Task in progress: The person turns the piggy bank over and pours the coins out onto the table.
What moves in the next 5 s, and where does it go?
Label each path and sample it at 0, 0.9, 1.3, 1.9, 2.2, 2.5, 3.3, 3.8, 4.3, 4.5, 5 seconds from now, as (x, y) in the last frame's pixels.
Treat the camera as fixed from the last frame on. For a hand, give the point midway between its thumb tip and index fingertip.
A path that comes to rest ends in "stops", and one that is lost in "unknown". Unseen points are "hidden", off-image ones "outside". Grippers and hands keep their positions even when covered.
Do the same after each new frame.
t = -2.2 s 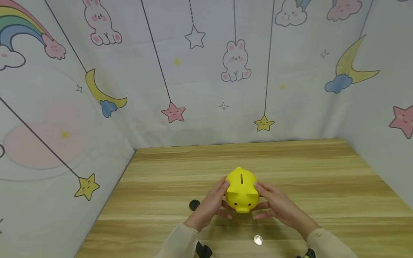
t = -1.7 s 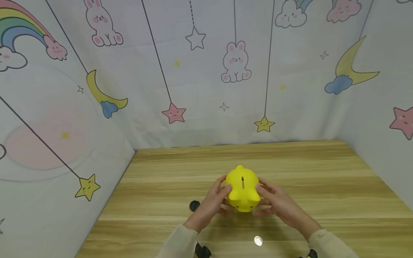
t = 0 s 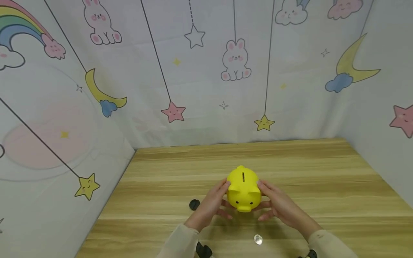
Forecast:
left hand: (226, 178) (229, 178) (229, 179) (227, 191) (227, 188) (227, 178) (226, 179) (227, 183) (228, 183) (227, 182) (227, 192)
right hand: (252, 180) (253, 180) (253, 180) (252, 188) (251, 184) (251, 180) (252, 179) (250, 180) (250, 181) (252, 181) (253, 189)

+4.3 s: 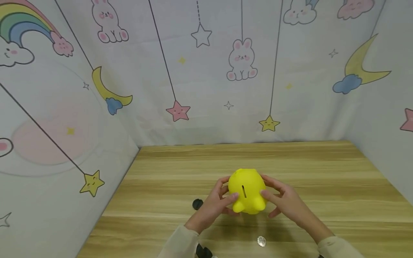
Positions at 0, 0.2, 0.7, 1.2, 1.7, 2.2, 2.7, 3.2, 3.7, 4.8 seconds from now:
left hand: (232, 183) (232, 182) (232, 192) (229, 178) (230, 178) (232, 188) (230, 190) (231, 180) (231, 176) (231, 193)
right hand: (255, 181) (257, 181) (258, 189) (256, 182) (256, 181) (256, 186) (254, 189) (252, 182) (254, 178) (255, 191)

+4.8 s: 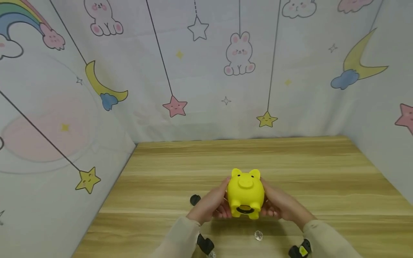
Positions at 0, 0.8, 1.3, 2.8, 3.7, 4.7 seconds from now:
yellow piggy bank: (245, 193) (243, 188) (243, 188) (246, 189) (242, 182) (245, 191)
left hand: (229, 189) (227, 177) (228, 176) (229, 185) (226, 170) (229, 187)
right hand: (252, 187) (250, 177) (251, 177) (253, 182) (252, 174) (251, 187)

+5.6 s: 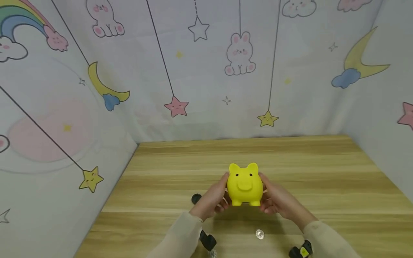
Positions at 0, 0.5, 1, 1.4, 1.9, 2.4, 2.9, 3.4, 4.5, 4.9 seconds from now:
yellow piggy bank: (245, 185) (244, 186) (244, 185) (244, 186) (242, 176) (242, 176) (242, 185) (243, 188) stops
left hand: (227, 182) (228, 172) (228, 174) (229, 175) (226, 171) (226, 172) (225, 177) (228, 179) stops
right hand: (252, 181) (251, 176) (252, 175) (251, 176) (252, 172) (251, 173) (249, 178) (251, 181) stops

